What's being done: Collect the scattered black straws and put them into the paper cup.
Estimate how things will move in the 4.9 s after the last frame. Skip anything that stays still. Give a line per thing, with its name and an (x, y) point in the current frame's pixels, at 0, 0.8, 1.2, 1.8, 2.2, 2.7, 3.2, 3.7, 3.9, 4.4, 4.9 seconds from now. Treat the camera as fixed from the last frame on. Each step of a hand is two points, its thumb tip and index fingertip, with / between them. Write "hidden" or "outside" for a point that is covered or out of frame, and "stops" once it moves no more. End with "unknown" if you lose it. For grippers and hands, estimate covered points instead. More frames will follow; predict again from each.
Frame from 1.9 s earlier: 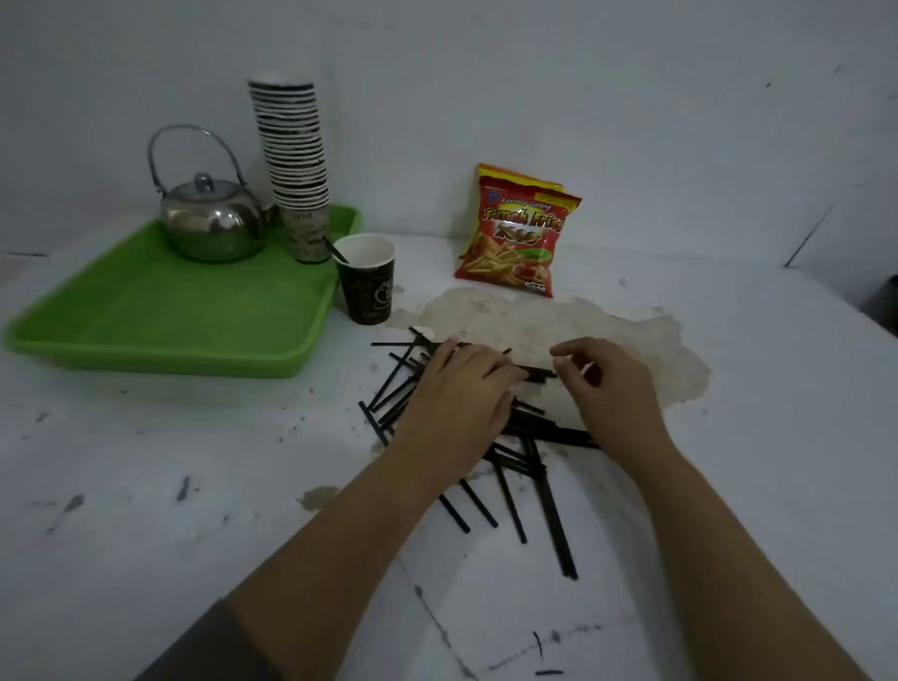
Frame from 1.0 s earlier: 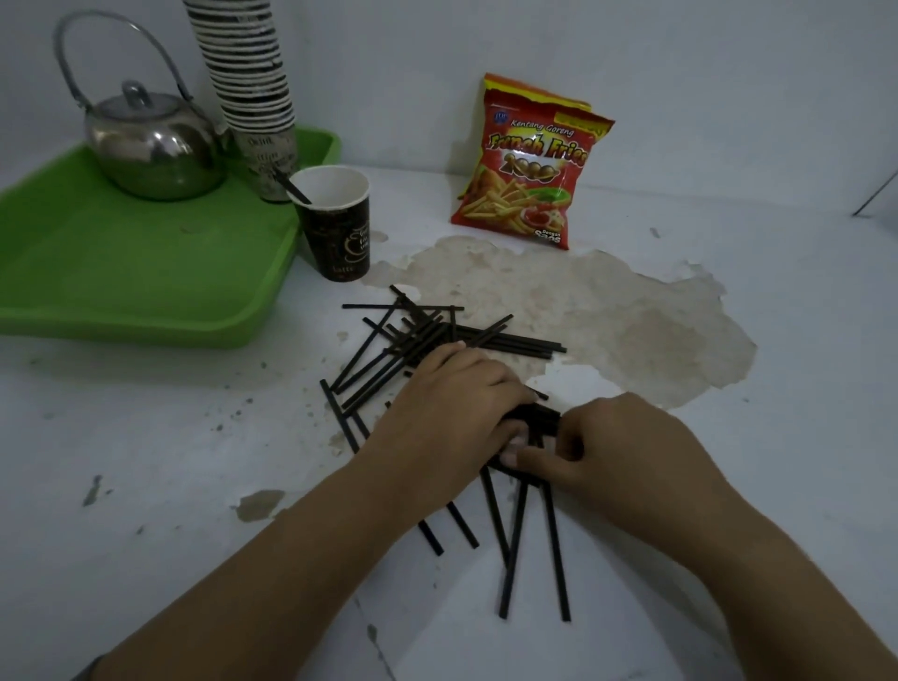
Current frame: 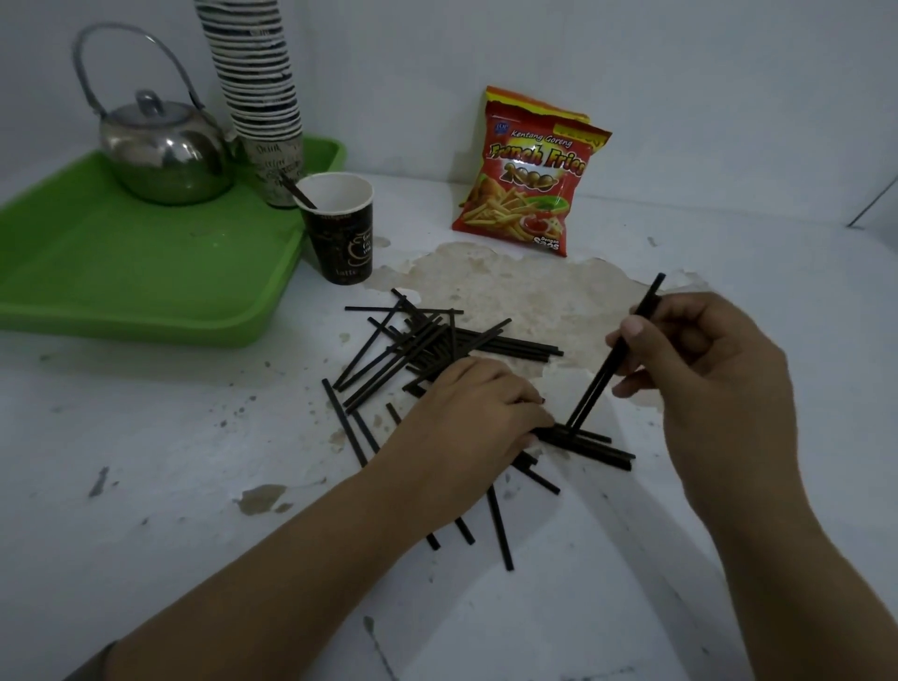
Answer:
small bunch of black straws: (615, 357) (605, 351) (584, 364) (514, 263) (351, 95) hidden hidden hidden hidden hidden hidden
small bunch of black straws: hidden (498, 339) (482, 345) (352, 211) (260, 130) hidden hidden hidden hidden hidden hidden
small bunch of black straws: hidden hidden hidden hidden hidden hidden (485, 492) (485, 492) (485, 492) (478, 509) (550, 336)
small bunch of black straws: hidden hidden hidden hidden hidden hidden (415, 477) (415, 477) (415, 477) (417, 481) (436, 479)
left hand: (535, 433)/(545, 422) (524, 334)/(527, 286) (488, 316)/(486, 283) (321, 202)/(307, 173) (252, 140)/(235, 103) (314, 168)/(324, 139) (395, 286)/(418, 259) (439, 394)/(456, 397) (419, 426)/(438, 420) (407, 487)/(462, 460) (442, 508)/(471, 492)
right hand: (628, 316)/(627, 320) (607, 321)/(650, 239) (584, 339)/(593, 283) (532, 240)/(559, 190) (376, 82)/(386, 52) (348, 170)/(340, 153) (474, 302)/(458, 293) (502, 428)/(471, 418) (498, 490)/(453, 482) (493, 484)/(465, 493) (540, 339)/(540, 342)

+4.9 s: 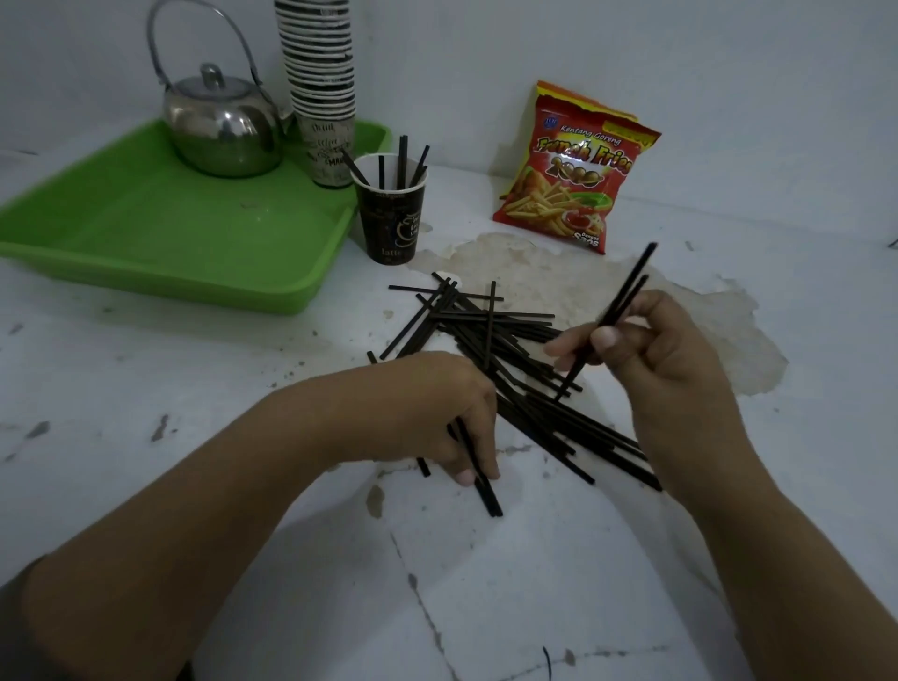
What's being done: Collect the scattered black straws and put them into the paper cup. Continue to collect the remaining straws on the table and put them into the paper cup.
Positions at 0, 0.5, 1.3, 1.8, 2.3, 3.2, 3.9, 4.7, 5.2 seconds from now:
small bunch of black straws: (608, 320) (637, 320) (528, 237) (439, 72) hidden hidden hidden hidden hidden
small bunch of black straws: (471, 458) (489, 452) (338, 151) (304, 115) hidden hidden hidden hidden hidden
small bunch of black straws: hidden hidden hidden hidden hidden (433, 320) (429, 353) (416, 329) (421, 340)
left hand: (483, 482)/(511, 469) (499, 462)/(511, 461) (342, 144)/(299, 86) (265, 87)/(225, 36) (347, 152)/(349, 119) (446, 429)/(466, 418) (465, 378)/(472, 374) (435, 330)/(432, 305) (419, 330)/(433, 322)
right hand: (595, 324)/(595, 326) (644, 312)/(688, 249) (535, 236)/(593, 169) (444, 86)/(482, 16) (415, 156)/(400, 127) (535, 365)/(529, 356) (494, 411)/(485, 375) (499, 405)/(501, 405) (507, 413)/(513, 418)

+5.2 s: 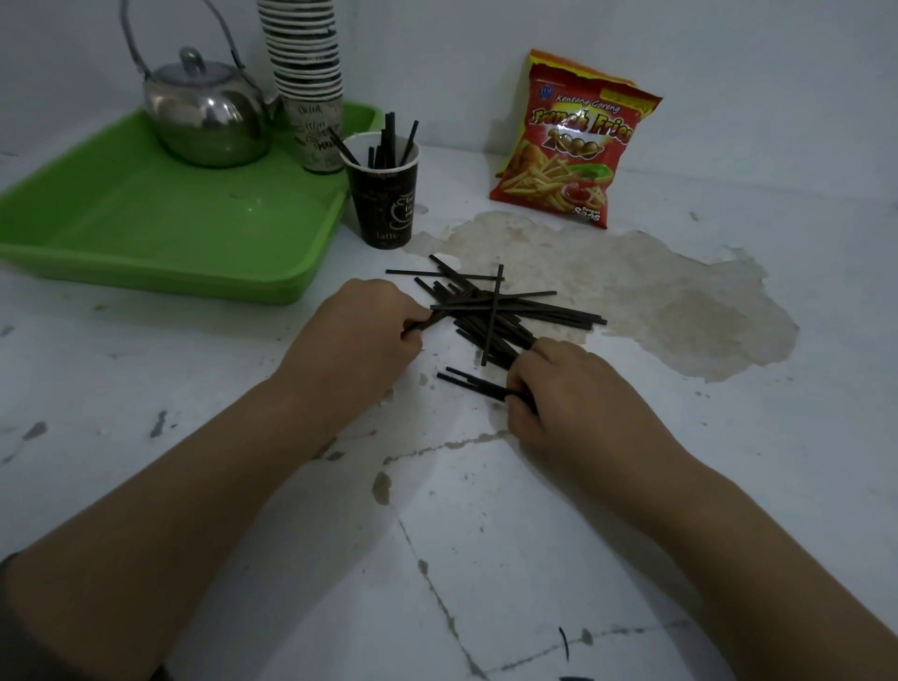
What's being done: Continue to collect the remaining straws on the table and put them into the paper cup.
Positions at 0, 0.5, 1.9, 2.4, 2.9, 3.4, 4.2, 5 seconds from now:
small bunch of black straws: (519, 399) (539, 324) (613, 288) (555, 162) (414, 44) (398, 139) hidden hidden
small bunch of black straws: (421, 323) (419, 320) (433, 228) (347, 85) (350, 14) (381, 142) hidden hidden
left hand: (418, 313)/(432, 304) (413, 302)/(435, 288) (439, 248)/(451, 207) (351, 83)/outside outside (378, 111)/(383, 70) (499, 332)/(498, 310) (464, 328)/(477, 307)
right hand: (512, 393)/(518, 399) (544, 326)/(512, 336) (594, 287)/(582, 278) (552, 154)/(643, 61) (416, 52)/outside (424, 137)/(396, 100) (517, 352)/(522, 361) (540, 358)/(536, 355)

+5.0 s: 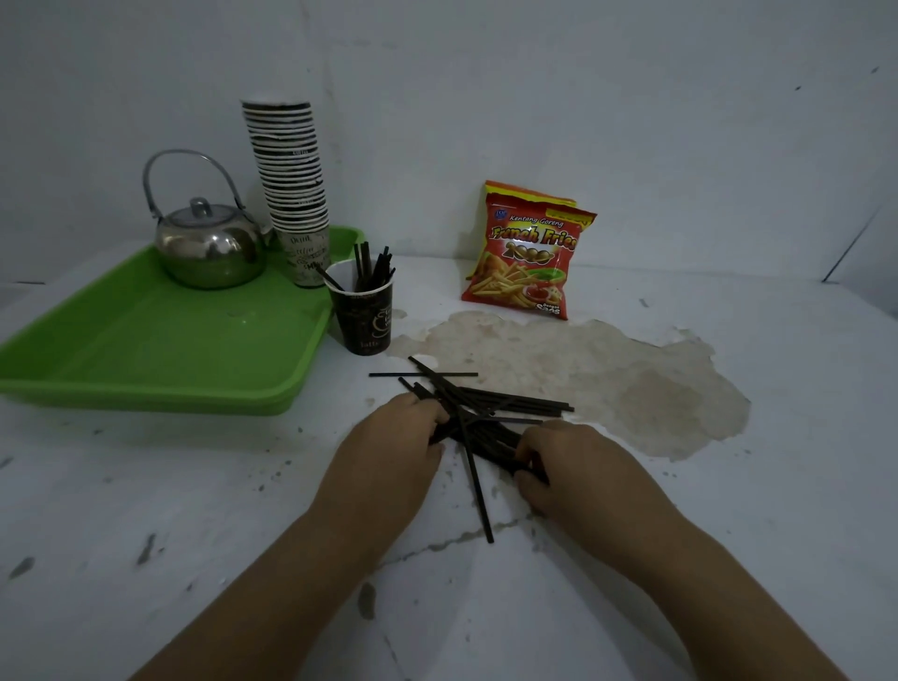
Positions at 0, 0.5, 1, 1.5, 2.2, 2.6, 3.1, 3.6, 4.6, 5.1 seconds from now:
small bunch of black straws: (525, 463) (522, 455) (533, 413) (557, 359) (546, 422) (546, 428) (542, 426) (537, 422) (509, 370) (394, 226)
small bunch of black straws: (441, 433) (430, 436) (430, 437) (434, 443) (388, 445) (384, 442) (368, 448) (424, 353) (362, 291) (279, 258)
left hand: (441, 426)/(453, 405) (436, 423)/(431, 414) (421, 420)/(426, 417) (428, 423)/(430, 423) (447, 426)/(446, 402) (423, 437)/(434, 440) (407, 451)/(426, 460) (430, 353)/(447, 312) (350, 298)/(342, 265) (273, 269)/(255, 242)
right hand: (513, 451)/(510, 447) (510, 436)/(522, 446) (538, 403)/(526, 418) (551, 363)/(516, 376) (545, 373)/(526, 362) (543, 373)/(538, 370) (525, 384)/(532, 406) (519, 398)/(518, 392) (517, 367)/(516, 361) (413, 221)/(399, 210)

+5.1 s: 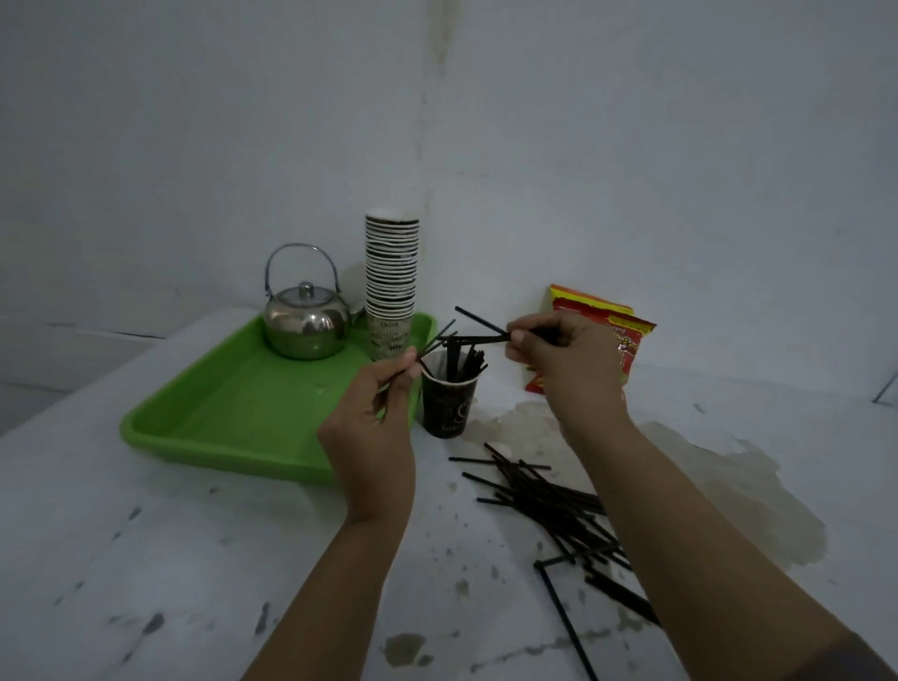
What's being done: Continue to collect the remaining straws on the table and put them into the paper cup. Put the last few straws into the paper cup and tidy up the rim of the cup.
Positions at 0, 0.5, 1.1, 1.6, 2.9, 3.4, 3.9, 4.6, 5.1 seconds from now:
small bunch of black straws: (505, 336) (481, 355) hidden hidden hidden hidden hidden hidden hidden
small bunch of black straws: (420, 359) (407, 387) hidden hidden hidden hidden hidden hidden hidden
small bunch of black straws: (624, 597) (624, 597) (624, 597) (624, 597) (622, 586) (653, 531) (651, 515) (657, 493) (655, 517)
small bunch of black straws: hidden hidden hidden hidden hidden hidden (562, 546) (551, 553) (566, 469)
left hand: (412, 368)/(404, 346) (415, 373)/(417, 359) (421, 349)/(432, 297) (556, 467)/(572, 453) (593, 553)/(592, 556) (580, 520)/(595, 503) (582, 568)/(588, 561) (579, 548)/(604, 550) (564, 472)/(596, 459)
right hand: (521, 333)/(513, 324) (496, 347)/(487, 345) (497, 301)/(491, 275) (603, 488)/(592, 481) (614, 571)/(625, 580) (654, 529)/(645, 531) (644, 505)/(640, 507) (655, 485)/(636, 467) (649, 485)/(634, 482)

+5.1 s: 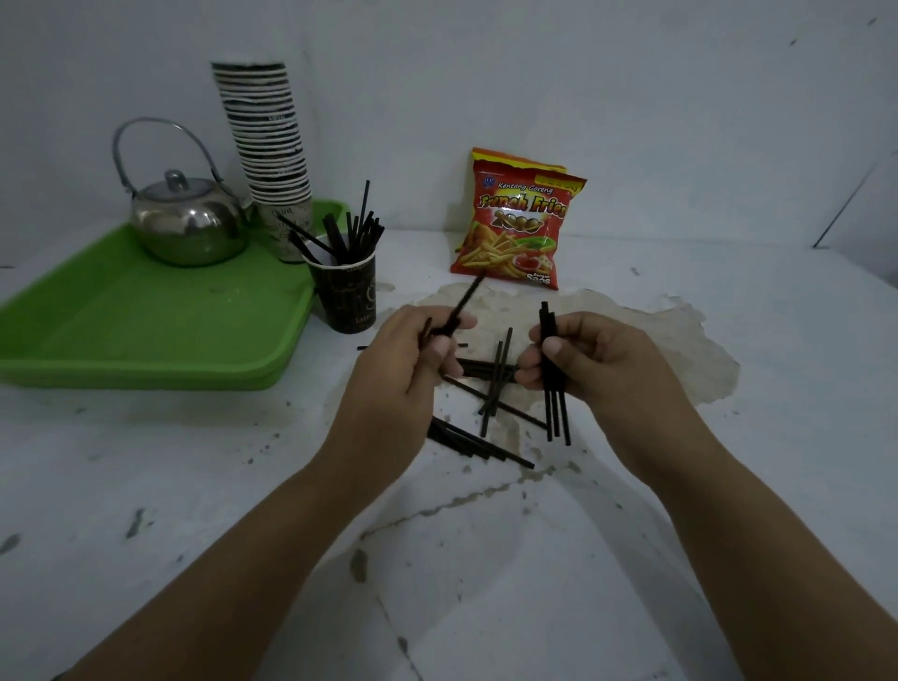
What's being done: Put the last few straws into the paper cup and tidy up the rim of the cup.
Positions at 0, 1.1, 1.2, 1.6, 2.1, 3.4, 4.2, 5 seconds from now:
small bunch of black straws: (553, 372) (506, 374) (504, 370) (421, 206) (353, 190) hidden hidden hidden
small bunch of black straws: (446, 331) (432, 365) (424, 356) (292, 168) (293, 181) hidden hidden hidden
left hand: (444, 334)/(478, 316) (448, 334)/(476, 344) (436, 322)/(466, 329) (277, 120)/(305, 119) (298, 152)/(307, 139) (264, 104)/(324, 149) (472, 429)/(476, 418) (459, 446)/(458, 443)
right hand: (547, 340)/(527, 337) (517, 345)/(508, 329) (515, 339)/(505, 328) (450, 176)/(455, 146) (361, 170)/(359, 134) (412, 202)/(388, 191) (501, 389)/(484, 381) (512, 423)/(495, 410)

